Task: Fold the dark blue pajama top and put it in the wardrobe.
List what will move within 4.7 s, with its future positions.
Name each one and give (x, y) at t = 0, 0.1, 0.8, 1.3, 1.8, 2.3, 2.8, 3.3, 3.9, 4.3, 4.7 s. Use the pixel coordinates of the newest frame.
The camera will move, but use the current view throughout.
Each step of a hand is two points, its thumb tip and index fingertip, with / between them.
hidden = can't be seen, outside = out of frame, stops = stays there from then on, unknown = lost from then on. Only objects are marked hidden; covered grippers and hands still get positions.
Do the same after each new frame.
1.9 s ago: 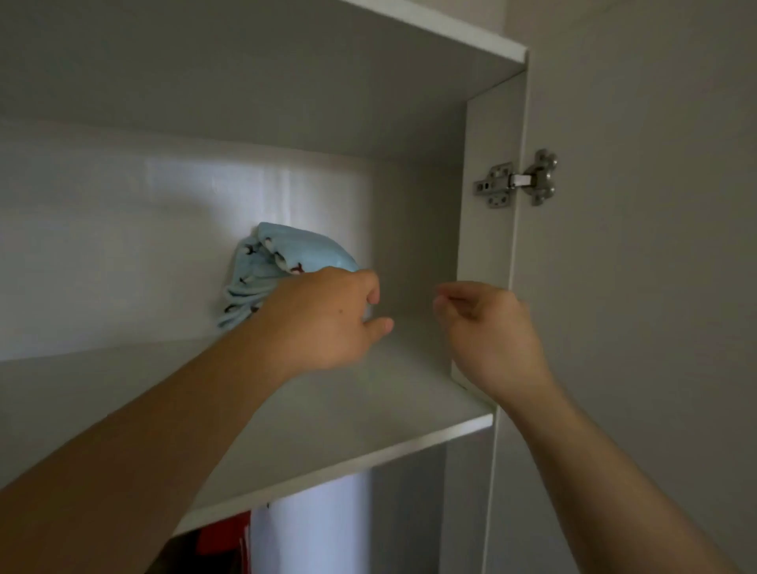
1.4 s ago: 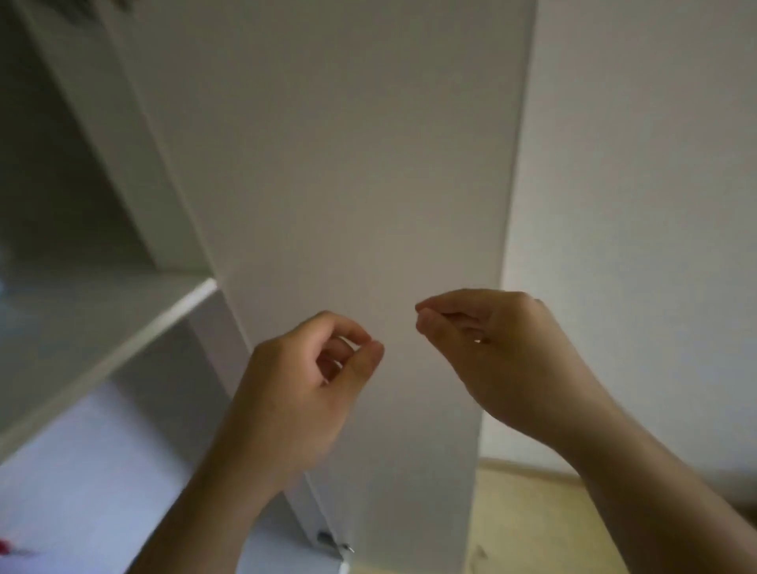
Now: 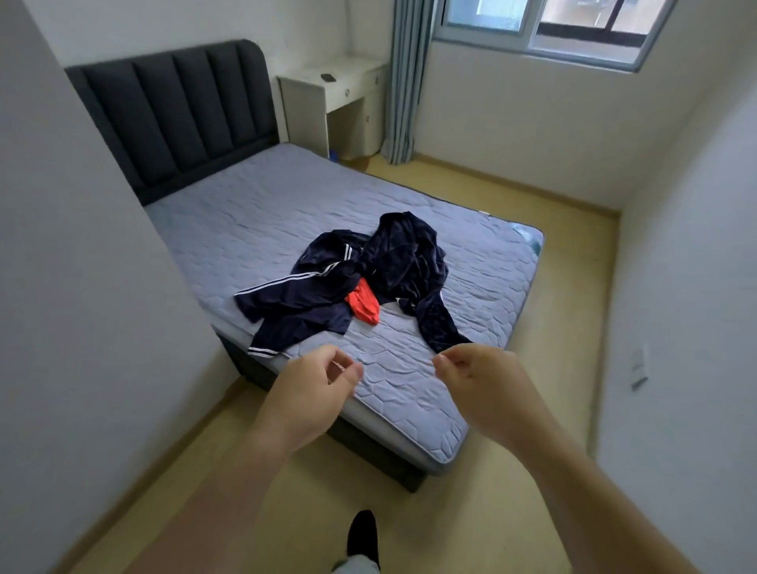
dark blue velvet pajama top: (406, 263) (406, 263) (406, 263) (406, 263) (413, 270) (432, 240) (451, 258) (414, 284) (401, 284) (412, 289) (395, 276)
left hand: (361, 363)/(352, 375) (369, 319)/(363, 329) (433, 244)/(433, 247) (447, 268)/(450, 269) (439, 302)/(441, 302) (451, 258)/(454, 259) (454, 233)/(482, 256) (425, 236)/(417, 225) (379, 205)/(387, 191) (370, 237)/(368, 237) (364, 227)/(362, 230)
right hand: (436, 356)/(432, 369) (442, 318)/(439, 331) (476, 242)/(477, 254) (462, 265)/(458, 267) (442, 273)/(437, 278) (467, 220)/(457, 237) (470, 184)/(465, 187) (472, 253)/(493, 252) (407, 214)/(413, 201) (412, 201)/(421, 179) (422, 189)/(447, 176)

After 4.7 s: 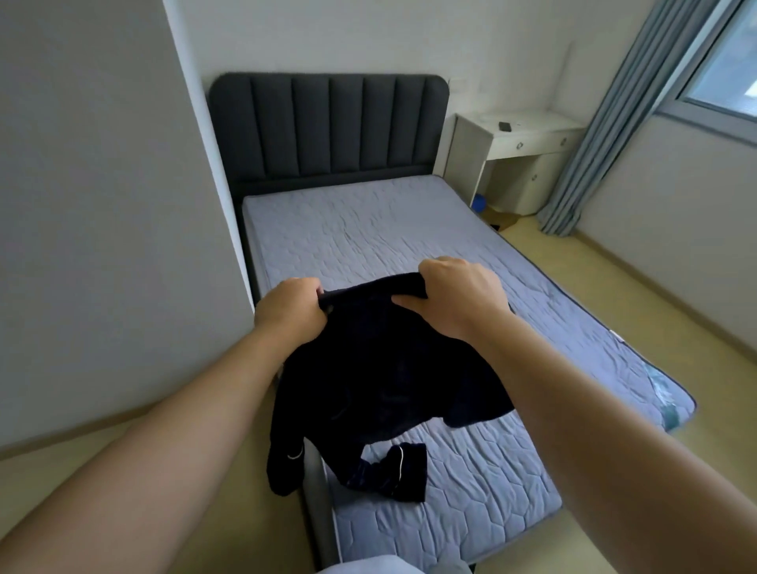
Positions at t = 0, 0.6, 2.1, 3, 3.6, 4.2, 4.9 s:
dark blue velvet pajama top: (378, 367) (401, 435) (380, 348) (353, 329) (315, 370) (326, 368) (334, 390)
left hand: (322, 302)/(318, 304) (291, 306)/(314, 299) (325, 270)/(342, 249) (359, 260)/(328, 240) (311, 289)/(278, 271) (308, 245)/(316, 323) (351, 294)/(346, 280)
right hand: (391, 292)/(434, 291) (423, 408)/(428, 400) (457, 242)/(461, 244) (443, 227)/(442, 222) (383, 349)/(367, 278) (350, 277)/(335, 258) (376, 342)/(395, 320)

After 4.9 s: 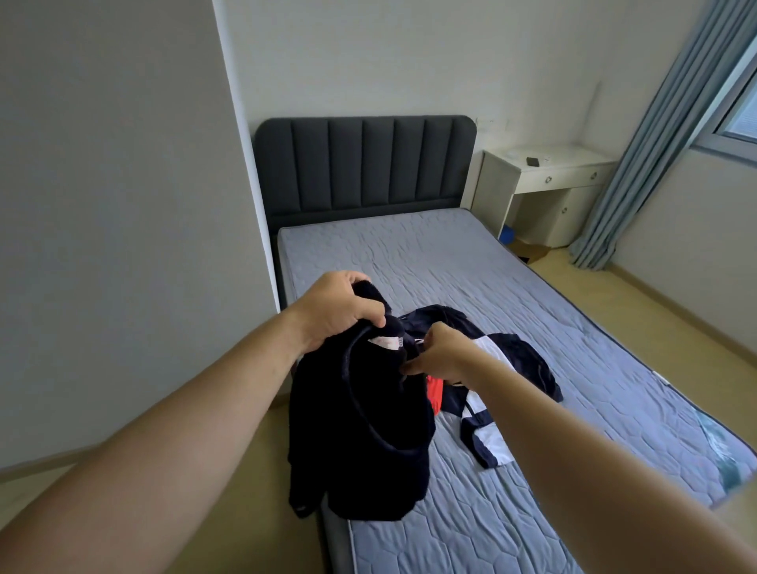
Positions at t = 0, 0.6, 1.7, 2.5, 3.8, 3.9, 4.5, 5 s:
dark blue velvet pajama top: (361, 420) (364, 382) (457, 391) (487, 431) (471, 446) (469, 449) (461, 445) (460, 440)
left hand: (382, 327)/(377, 313) (279, 294)/(290, 277) (385, 305)/(384, 276) (425, 361)/(422, 370) (421, 379)/(414, 376) (420, 379)/(413, 377) (447, 400)/(446, 389) (502, 459)/(502, 450)
right hand: (404, 374)/(423, 353) (454, 282)/(456, 268) (586, 330)/(594, 337) (611, 423)/(619, 442) (518, 394)/(523, 395) (515, 396)/(519, 398) (489, 406)/(488, 398) (536, 444)/(540, 434)

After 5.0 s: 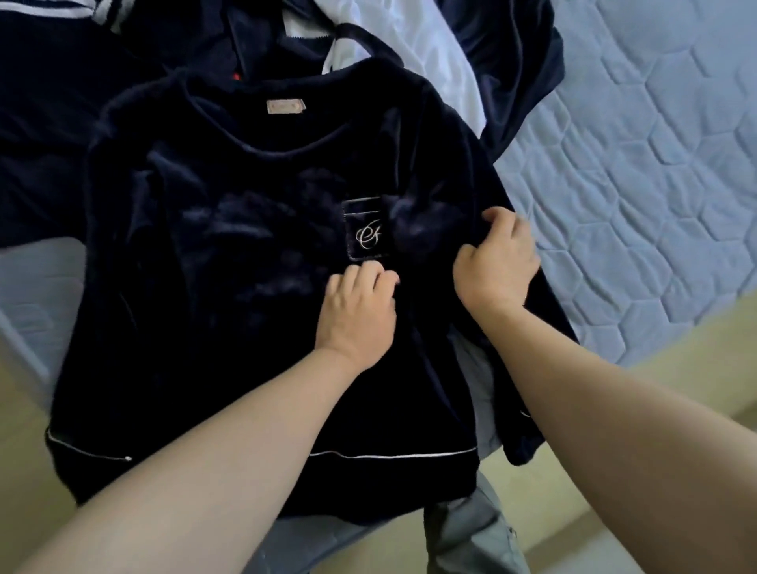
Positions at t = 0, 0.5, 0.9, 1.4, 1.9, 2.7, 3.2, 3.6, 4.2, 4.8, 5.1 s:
dark blue velvet pajama top: (284, 296) (299, 291) (335, 289) (279, 293) (289, 303) (382, 287) (356, 273) (297, 286) (288, 280) (273, 290) (269, 291)
left hand: (390, 305)/(390, 284) (497, 362)/(465, 352) (521, 270)/(536, 292) (377, 275)/(379, 291) (258, 306)/(242, 288) (489, 101)/(465, 103) (415, 146)/(397, 145) (293, 346)/(280, 344) (178, 346)/(160, 329) (136, 403)/(73, 399) (97, 402)/(85, 391)
right hand: (471, 250)/(486, 216) (551, 297)/(567, 308) (558, 381)/(541, 371) (340, 413)/(331, 402) (378, 316)/(372, 303) (494, 210)/(469, 212) (484, 209)/(459, 220) (340, 325)/(359, 330) (211, 406)/(220, 403) (203, 413)/(241, 427) (241, 402)/(238, 388)

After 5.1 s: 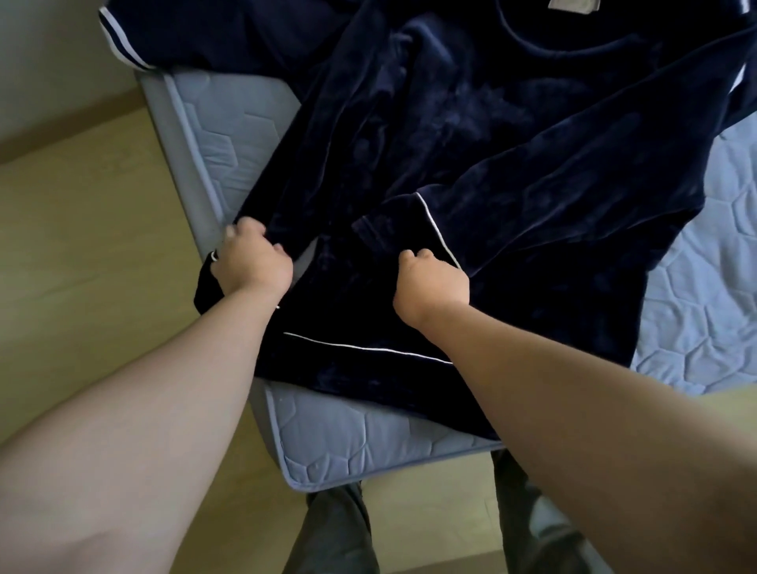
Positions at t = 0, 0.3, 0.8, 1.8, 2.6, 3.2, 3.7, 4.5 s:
dark blue velvet pajama top: (479, 183) (483, 181) (484, 179) (478, 182) (528, 188) (536, 180) (516, 185) (516, 195)
left hand: (273, 244)/(262, 231) (373, 230)/(386, 189) (347, 210)/(361, 196) (270, 200)/(256, 208) (470, 213)/(480, 220) (394, 157)/(397, 151) (359, 98)/(363, 105) (357, 156)/(344, 139)
right hand: (410, 285)/(409, 271) (384, 241)/(388, 227) (393, 238)/(409, 276) (376, 249)/(391, 285) (553, 283)/(502, 281) (466, 234)/(481, 248) (557, 176)/(545, 200) (571, 264)/(572, 270)

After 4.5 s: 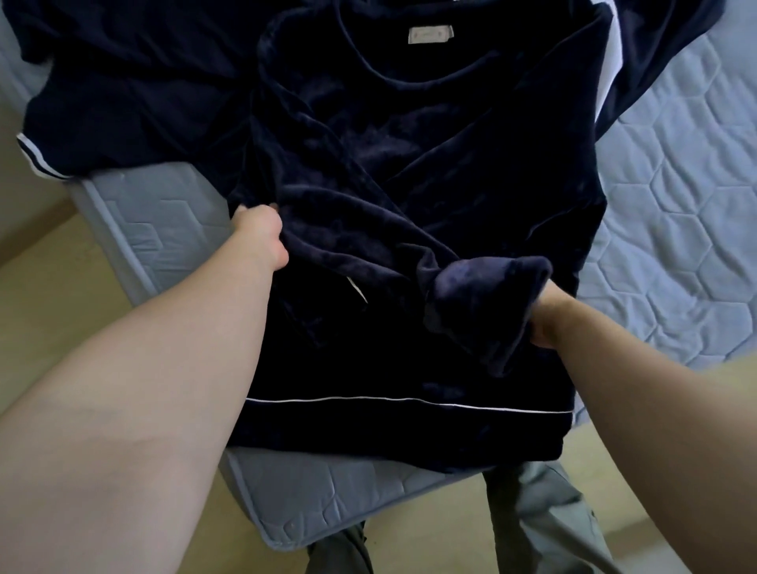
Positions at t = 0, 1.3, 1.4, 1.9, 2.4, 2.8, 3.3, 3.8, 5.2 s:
dark blue velvet pajama top: (420, 225) (424, 236) (423, 233) (456, 241) (425, 232) (430, 223) (426, 221) (418, 229) (390, 347)
left hand: (262, 220)/(253, 203) (470, 394)/(458, 376) (497, 413)/(477, 400) (446, 239)/(438, 237) (325, 154)/(335, 132) (327, 113)/(311, 89) (301, 137)/(298, 80) (277, 77)/(259, 55) (239, 425)/(250, 398)
right hand: (489, 283)/(486, 291) (549, 347)/(543, 326) (552, 355)/(541, 330) (556, 319)/(540, 345) (492, 332)/(501, 327) (560, 280)/(556, 277) (558, 248)/(576, 216) (554, 19)/(580, 27) (496, 468)/(504, 433)

